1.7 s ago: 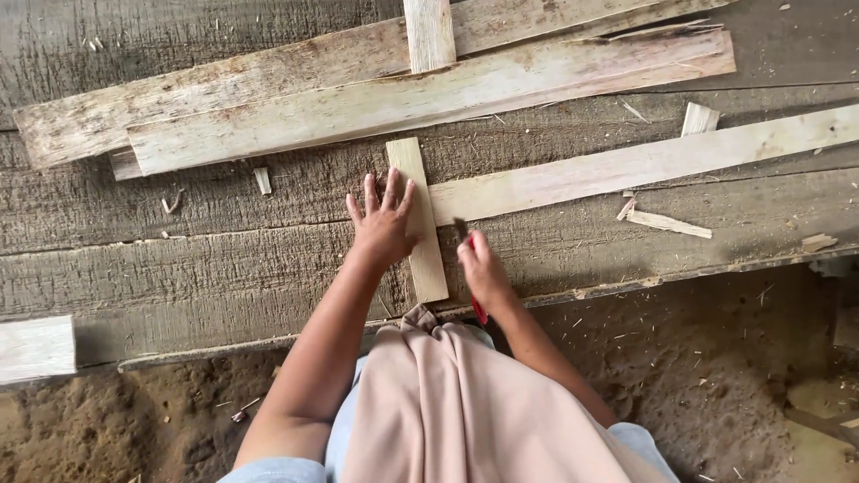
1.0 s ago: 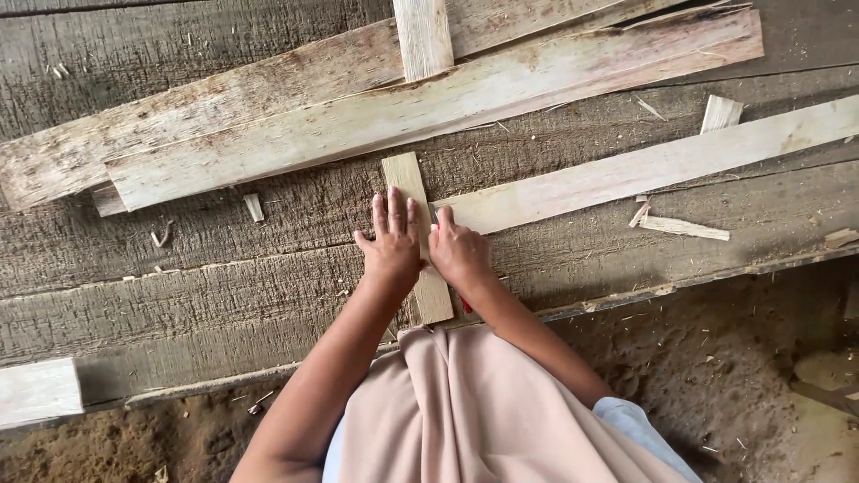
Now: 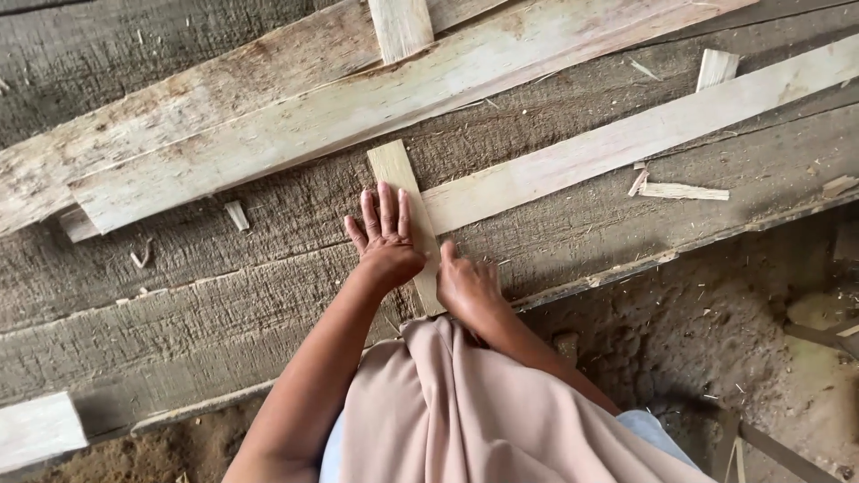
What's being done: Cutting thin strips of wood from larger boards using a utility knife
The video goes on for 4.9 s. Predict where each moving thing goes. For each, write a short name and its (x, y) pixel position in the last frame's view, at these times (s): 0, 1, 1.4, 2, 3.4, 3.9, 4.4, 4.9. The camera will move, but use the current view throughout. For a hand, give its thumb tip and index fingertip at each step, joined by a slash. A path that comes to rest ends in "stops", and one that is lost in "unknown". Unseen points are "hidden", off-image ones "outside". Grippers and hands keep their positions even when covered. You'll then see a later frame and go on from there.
red utility knife: hidden (467, 287) (484, 329) (458, 271) (461, 268) (477, 310) (465, 274) (461, 264)
right hand: (445, 265)/(454, 246) (438, 238)/(443, 220) (459, 278)/(459, 255) (428, 221)/(435, 209) (430, 219)/(437, 204) (449, 260)/(455, 242) (445, 229)/(451, 217) (434, 217)/(440, 201)

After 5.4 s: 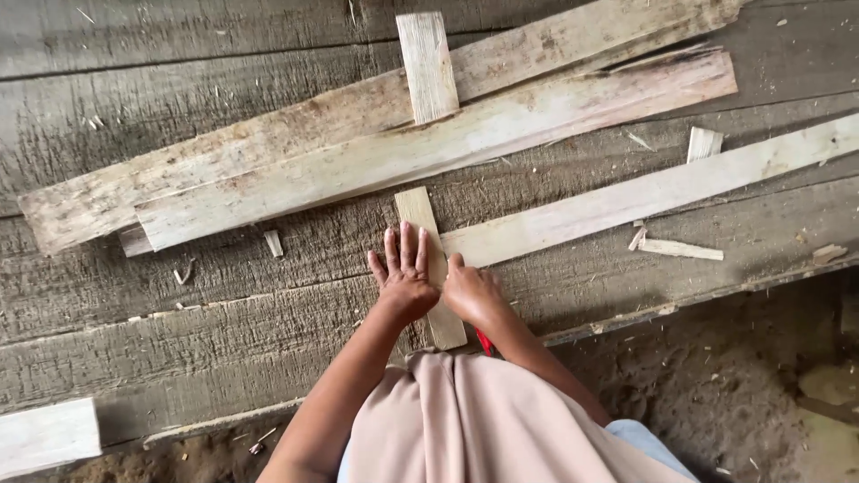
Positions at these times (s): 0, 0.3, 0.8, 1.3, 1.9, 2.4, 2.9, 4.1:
red utility knife: (476, 325) (488, 351) (443, 304) (517, 274) (541, 271) (536, 275) (540, 279) (554, 279)
yellow wooden guide slat: (431, 268) (429, 271) (426, 277) (495, 228) (533, 221) (529, 229) (538, 231) (556, 229)
long pale wood strip with a knot: (685, 184) (685, 184) (685, 184) (685, 184) (712, 186) (540, 205) (486, 226) (404, 221)
small square wood offcut: hidden hidden hidden (424, 287) (479, 185) stops
left hand: (437, 284)/(420, 232) (440, 287)/(420, 231) (405, 284)/(402, 228) (395, 254)/(405, 219) (460, 252)/(458, 227) (475, 231)/(470, 184) (384, 231)/(381, 193) (391, 211)/(401, 186)
right hand: (452, 278)/(457, 268) (465, 303)/(470, 290) (433, 320)/(449, 286) (502, 262)/(510, 258) (527, 261)/(536, 257) (520, 266)/(528, 259) (527, 267)/(533, 259) (537, 264)/(548, 248)

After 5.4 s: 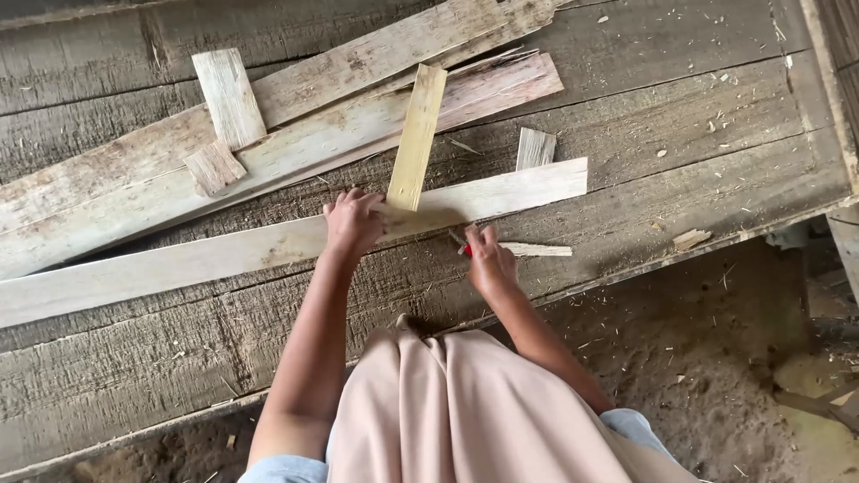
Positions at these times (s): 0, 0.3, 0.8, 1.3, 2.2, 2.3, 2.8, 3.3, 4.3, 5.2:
red utility knife: (466, 250) (466, 250) (460, 216) (505, 226) (501, 196) (464, 202) (414, 226) (445, 241) (435, 245) (455, 241)
long pale wood strip with a knot: (282, 243) (283, 245) (303, 248) (298, 255) (392, 258) (388, 255) (381, 255) (390, 253) (479, 252) (499, 255)
narrow wood sliver: (532, 250) (535, 293) (497, 221) (515, 230) (456, 61) stops
left hand: (376, 218)/(381, 201) (378, 214)/(386, 200) (414, 214)/(426, 198) (363, 228)/(370, 222) (377, 253)/(376, 236) (354, 260)/(359, 241) (327, 266)/(327, 244) (328, 281)/(326, 254) (380, 278)/(389, 259) (356, 288)/(366, 278)
right hand: (480, 256)/(470, 232) (479, 255)/(471, 246) (457, 217)/(459, 188) (496, 243)/(509, 228) (499, 213)/(492, 199) (466, 222)/(457, 206) (425, 238)/(417, 220) (451, 257)/(444, 239) (437, 258)/(432, 241) (462, 253)/(456, 253)

